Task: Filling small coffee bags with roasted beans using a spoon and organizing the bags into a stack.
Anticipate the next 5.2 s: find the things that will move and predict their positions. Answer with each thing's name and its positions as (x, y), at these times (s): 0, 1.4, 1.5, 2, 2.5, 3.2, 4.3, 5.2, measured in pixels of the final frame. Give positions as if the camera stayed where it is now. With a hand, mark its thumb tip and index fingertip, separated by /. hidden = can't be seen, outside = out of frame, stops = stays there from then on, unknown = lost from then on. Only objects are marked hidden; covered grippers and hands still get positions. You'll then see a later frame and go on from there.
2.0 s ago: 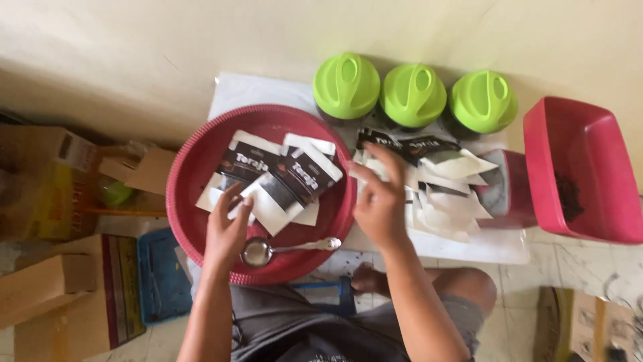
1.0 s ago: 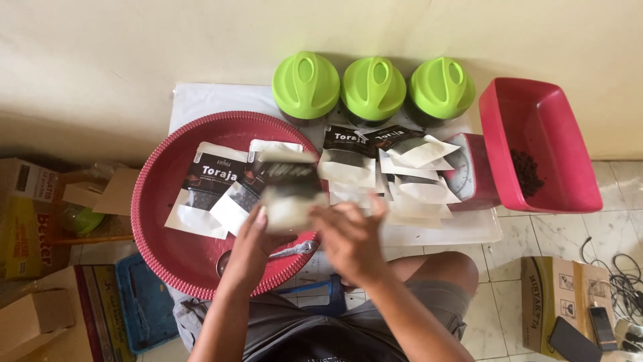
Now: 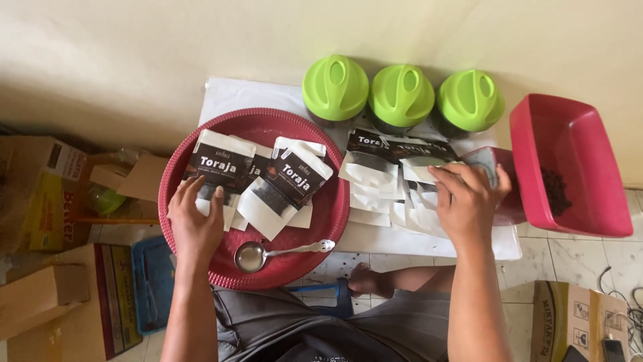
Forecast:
Toraja coffee pouch: (218, 173) (227, 162) stops
Toraja coffee pouch: (424, 163) (369, 151) (368, 151) (306, 179) stops
Toraja coffee pouch: hidden (435, 159) (435, 159) (435, 159) (433, 162) (430, 159) (252, 189) (247, 190)
left hand: (221, 190)/(204, 177) (210, 189)/(199, 175) (210, 190)/(199, 176) (227, 201)/(222, 185) (252, 198)/(251, 183) (260, 198)/(260, 183) (252, 202)/(244, 191) (230, 197)/(204, 178)
right hand: (438, 179)/(430, 174) (375, 180)/(366, 167) (374, 181)/(366, 168) (326, 213)/(320, 200) (432, 191)/(431, 168) (426, 184)/(417, 157) (284, 239)/(263, 236) (432, 187)/(426, 180)

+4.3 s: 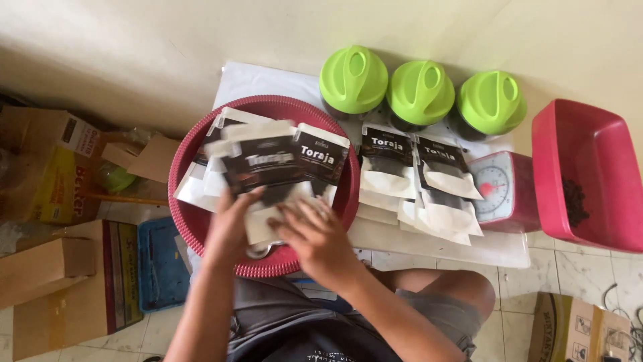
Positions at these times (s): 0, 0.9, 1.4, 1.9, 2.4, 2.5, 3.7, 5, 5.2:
Toraja coffee pouch: (265, 176) (259, 177) (252, 171) (258, 166) (258, 166) (258, 166) hidden hidden hidden
Toraja coffee pouch: (445, 169) (444, 159) (436, 159) (347, 179) (293, 169) (296, 175) (331, 207) stops
Toraja coffee pouch: hidden hidden hidden (448, 180) (442, 182) (440, 182) (267, 176) (286, 172) (286, 172)
white pouch with small label: hidden hidden hidden hidden hidden hidden (442, 191) (228, 181) (231, 178)
left hand: (262, 190)/(254, 178) (240, 183)/(216, 163) (290, 204)/(288, 180) (303, 201)/(299, 173) (268, 199)/(241, 166) (269, 200)/(253, 173) (246, 191)/(231, 172) (237, 196)/(219, 180) (238, 194)/(207, 177)
right hand: (292, 229)/(271, 225) (445, 188)/(439, 180) (433, 174)/(425, 165) (313, 263)/(313, 243) (446, 219)/(431, 197) (447, 208)/(435, 193) (424, 235)/(433, 203) (399, 227)/(410, 208) (424, 242)/(432, 204)

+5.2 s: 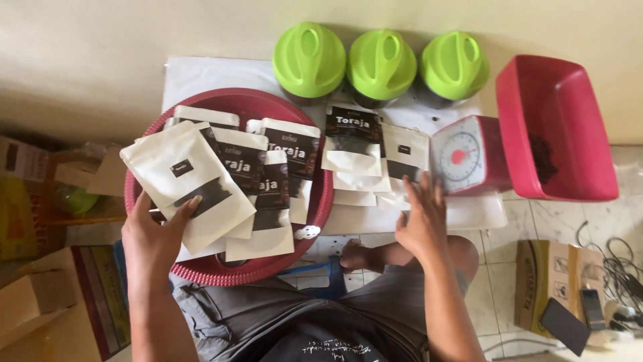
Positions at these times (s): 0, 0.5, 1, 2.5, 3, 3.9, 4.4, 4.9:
white pouch with small label: (189, 185) (207, 181) (202, 172) stops
white pouch with small label: (405, 163) (405, 171) (416, 204) (305, 166) stops
Toraja coffee pouch: (353, 140) (353, 140) (353, 140) (359, 137) (305, 145) (287, 157) stops
Toraja coffee pouch: hidden hidden hidden hidden (362, 142) (362, 142) (377, 158) (317, 172)
left hand: (201, 201)/(163, 187) (198, 197)/(160, 174) (247, 189)/(231, 169) (266, 201)/(256, 175) (248, 195)/(227, 157) (270, 207)/(262, 179) (280, 206)/(275, 179) (283, 207)/(278, 175)
right hand: (403, 218)/(406, 178) (408, 214)/(398, 191) (434, 239)/(427, 222) (373, 176)/(355, 158) (317, 205)/(302, 194) (374, 192)/(360, 167) (394, 198)/(378, 184) (352, 224)/(333, 215)

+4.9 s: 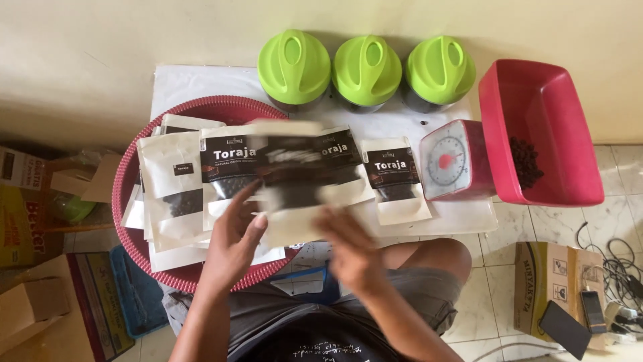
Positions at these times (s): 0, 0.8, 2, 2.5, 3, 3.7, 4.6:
Toraja coffee pouch: (293, 181) (185, 182) (156, 171) stops
Toraja coffee pouch: (395, 180) (393, 179) (193, 187) (213, 188) stops
Toraja coffee pouch: (344, 166) (344, 166) (344, 166) (344, 166) (360, 178) (377, 212) (394, 312)
left hand: (261, 216)/(257, 184) (164, 202)/(140, 189) (189, 208)/(167, 185) (212, 209)/(188, 188) (154, 252)/(126, 247) (165, 278)/(159, 271) (218, 288)/(204, 293)
right hand: (334, 232)/(313, 224) (385, 229)/(386, 200) (358, 185)/(366, 165) (345, 187)/(375, 170) (384, 192)/(381, 196) (392, 196)/(390, 197) (401, 230)/(399, 234)

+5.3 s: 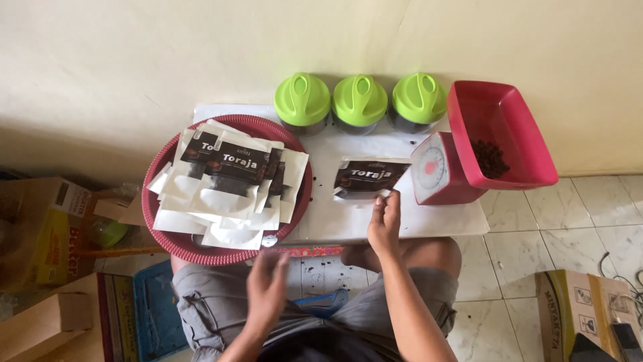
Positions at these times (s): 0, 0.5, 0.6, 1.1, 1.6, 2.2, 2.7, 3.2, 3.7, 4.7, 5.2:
Toraja coffee pouch: (370, 180) (371, 186) (374, 190) (372, 195) (375, 194) (381, 196) (373, 204) (388, 197) (387, 198) stops
left hand: (285, 257)/(285, 265) (351, 179)/(356, 179) (356, 183)/(358, 186) (340, 188)/(351, 172) (320, 189)/(302, 162) (339, 211)/(337, 209) (325, 207)/(328, 215) (333, 209)/(343, 208) (333, 208)/(351, 201) (344, 217)/(351, 195) (334, 217)/(341, 199)
right hand: (382, 199)/(379, 204) (393, 193)/(392, 181) (403, 190)/(390, 186) (395, 197)/(386, 199) (400, 196)/(393, 204) (408, 211)/(396, 215) (405, 232)/(392, 233) (414, 213)/(421, 197) (411, 212)/(419, 201) (411, 210)/(410, 201) (410, 214)/(409, 206)

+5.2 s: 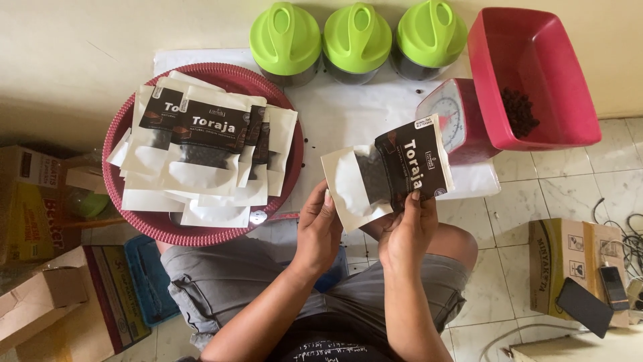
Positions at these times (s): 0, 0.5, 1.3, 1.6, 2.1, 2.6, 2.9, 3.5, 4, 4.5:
Toraja coffee pouch: (387, 172) (384, 172) (388, 172) (386, 171) (396, 168) (380, 174) (384, 172) (381, 172) (390, 168) (384, 158)
left hand: (329, 196)/(337, 172) (326, 196)/(335, 174) (328, 199)/(327, 172) (322, 199)/(320, 200) (329, 197)/(334, 184) (319, 184)/(323, 189) (331, 185)/(332, 188) (321, 183)/(329, 187) (328, 186)/(338, 181) (329, 186)/(336, 181)
right hand: (419, 187)/(417, 177) (415, 188)/(413, 180) (418, 194)/(414, 187) (419, 193)/(414, 185) (423, 201)/(419, 197) (404, 200)/(407, 188) (409, 198)/(408, 190) (402, 199)/(406, 188) (416, 195)/(416, 181) (396, 186)/(386, 198)

